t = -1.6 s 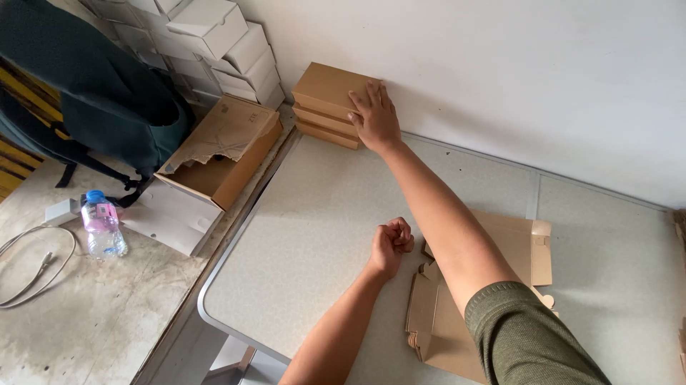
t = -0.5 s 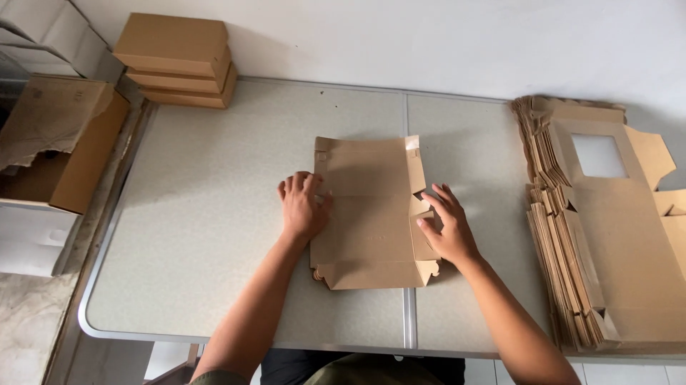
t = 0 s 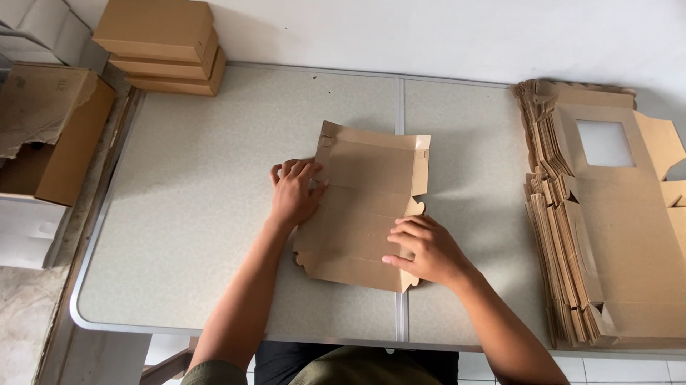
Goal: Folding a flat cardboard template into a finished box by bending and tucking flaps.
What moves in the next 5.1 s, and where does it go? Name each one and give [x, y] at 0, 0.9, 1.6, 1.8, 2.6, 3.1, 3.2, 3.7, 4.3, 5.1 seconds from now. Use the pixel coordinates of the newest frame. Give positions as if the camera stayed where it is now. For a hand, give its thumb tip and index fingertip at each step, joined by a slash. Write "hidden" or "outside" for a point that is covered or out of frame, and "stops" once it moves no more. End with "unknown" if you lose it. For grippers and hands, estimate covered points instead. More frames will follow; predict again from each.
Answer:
brown cardboard box template: [362, 205] [371, 199] [370, 196] stops
left hand: [323, 182]/[320, 169] [358, 234]/[341, 193] [358, 276]/[361, 242] [359, 258]/[352, 248] [365, 247]/[348, 228] [340, 244]/[342, 220] [332, 247]/[338, 220] [334, 246]/[336, 229] [337, 220]/[334, 220] [332, 213]/[331, 216]
right hand: [387, 257]/[388, 242] [393, 286]/[392, 248] [389, 278]/[391, 250] [395, 255]/[398, 252] [383, 247]/[399, 224] [396, 250]/[396, 224] [402, 250]/[400, 222] [392, 249]/[400, 231] [432, 209]/[446, 225] [431, 214]/[439, 224]

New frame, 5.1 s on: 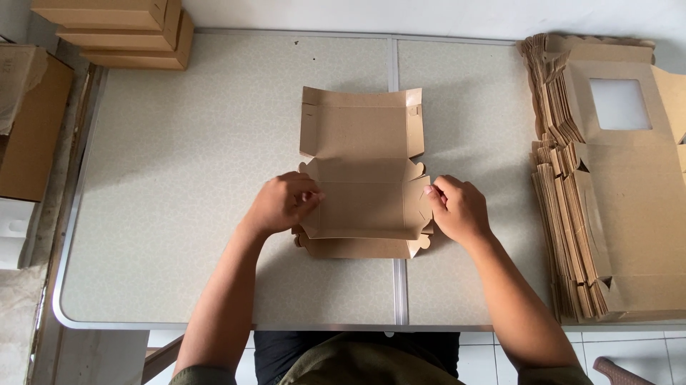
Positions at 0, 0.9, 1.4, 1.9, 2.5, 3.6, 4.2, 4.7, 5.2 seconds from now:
left hand: [321, 197]/[320, 199] [326, 202]/[322, 200] [323, 203]/[321, 201] [324, 204]/[323, 201] [373, 246]/[380, 222] [373, 241]/[384, 227] [319, 189]/[307, 170] [331, 216]/[299, 188] [335, 221]/[316, 179]
right hand: [430, 191]/[438, 201] [401, 209]/[403, 193] [416, 206]/[416, 181] [412, 207]/[412, 197] [409, 225]/[406, 207] [418, 242]/[410, 238] [412, 217]/[399, 190] stops

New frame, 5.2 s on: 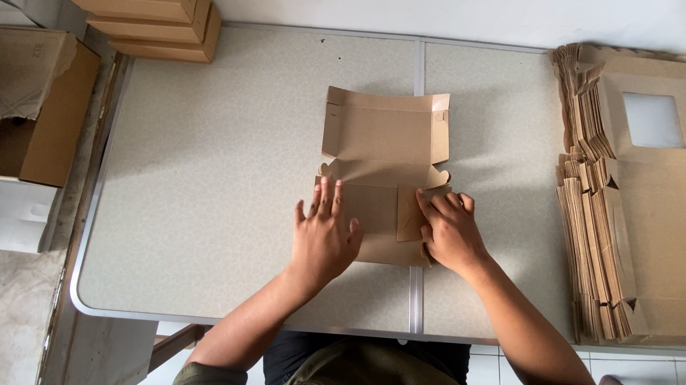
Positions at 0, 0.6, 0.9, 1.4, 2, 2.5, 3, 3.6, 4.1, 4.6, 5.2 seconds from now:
left hand: [355, 226]/[338, 183] [337, 213]/[348, 200] [340, 219]/[336, 182] [352, 224]/[335, 163] [344, 176]/[334, 159] [350, 225]/[336, 161] [351, 240]/[337, 161] [346, 201]/[333, 167] [412, 245]/[405, 229] [414, 223]/[406, 223] [415, 224]/[409, 225]
right hand: [428, 229]/[419, 197] [430, 227]/[419, 197] [431, 224]/[418, 194] [429, 226]/[417, 195] [427, 226]/[416, 195] [432, 225]/[417, 196] [434, 221]/[419, 196] [439, 240]/[434, 224] [427, 253]/[438, 241] [423, 241]/[438, 239] [423, 219]/[430, 218]

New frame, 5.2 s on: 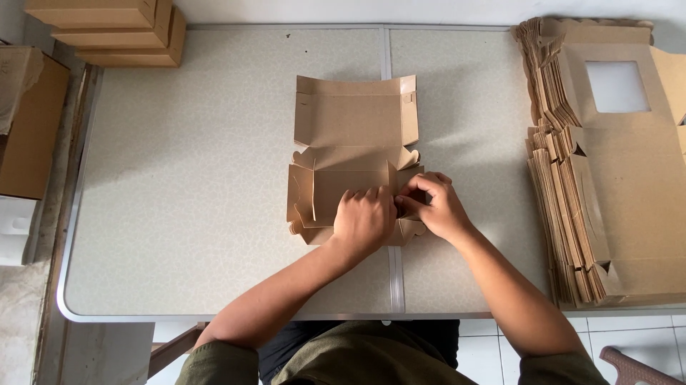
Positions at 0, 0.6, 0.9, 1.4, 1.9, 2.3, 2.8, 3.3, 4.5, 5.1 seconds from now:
left hand: [387, 205]/[382, 207] [382, 200]/[379, 202] [379, 194]/[375, 196] [381, 196]/[374, 199] [380, 193]/[375, 200] [378, 191]/[375, 199] [385, 194]/[380, 199] [399, 208]/[394, 207] [296, 178]/[310, 167] [312, 177]/[316, 173]
right hand: [396, 200]/[402, 198] [401, 220]/[402, 208] [399, 215]/[400, 204] [397, 215]/[394, 205] [398, 215]/[398, 209] [396, 215]/[394, 209] [399, 212]/[396, 208] [399, 212]/[397, 188] [311, 254]/[299, 245] [302, 222]/[286, 212]

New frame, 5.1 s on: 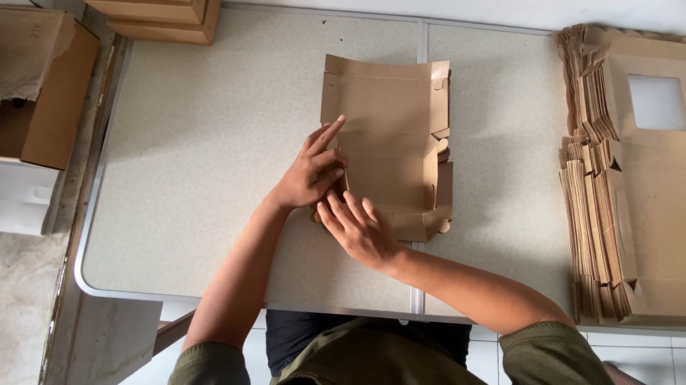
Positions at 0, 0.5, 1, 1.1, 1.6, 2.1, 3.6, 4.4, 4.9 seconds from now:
left hand: [344, 169]/[349, 165] [349, 171]/[353, 167] [345, 170]/[347, 171] [341, 176]/[348, 171] [331, 172]/[343, 169] [335, 170]/[347, 155] [346, 99]/[330, 69] [350, 95]/[352, 75] [349, 97]/[350, 78]
right hand: [332, 215]/[318, 203] [340, 210]/[330, 205] [341, 204]/[338, 205] [339, 203]/[338, 204] [339, 205]/[354, 202] [346, 208]/[342, 204] [440, 108]/[456, 75] [426, 104]/[425, 82] [426, 109]/[427, 86]

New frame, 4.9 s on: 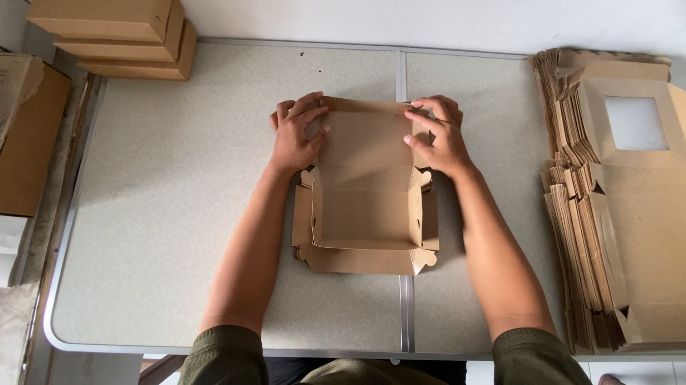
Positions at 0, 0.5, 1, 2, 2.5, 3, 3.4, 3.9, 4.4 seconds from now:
left hand: [327, 130]/[327, 111] [324, 125]/[325, 134] [325, 128]/[329, 117] [332, 138]/[338, 115] [334, 138]/[341, 118] [324, 128]/[328, 121] [322, 128]/[326, 116] [327, 136]/[331, 118] [326, 136]/[332, 117]
right hand: [405, 139]/[405, 116] [407, 132]/[408, 121] [406, 136]/[403, 123] [381, 142]/[381, 119] [377, 143]/[377, 123] [392, 138]/[393, 123] [392, 140]/[396, 121] [349, 142]/[350, 131] [402, 146]/[400, 120]

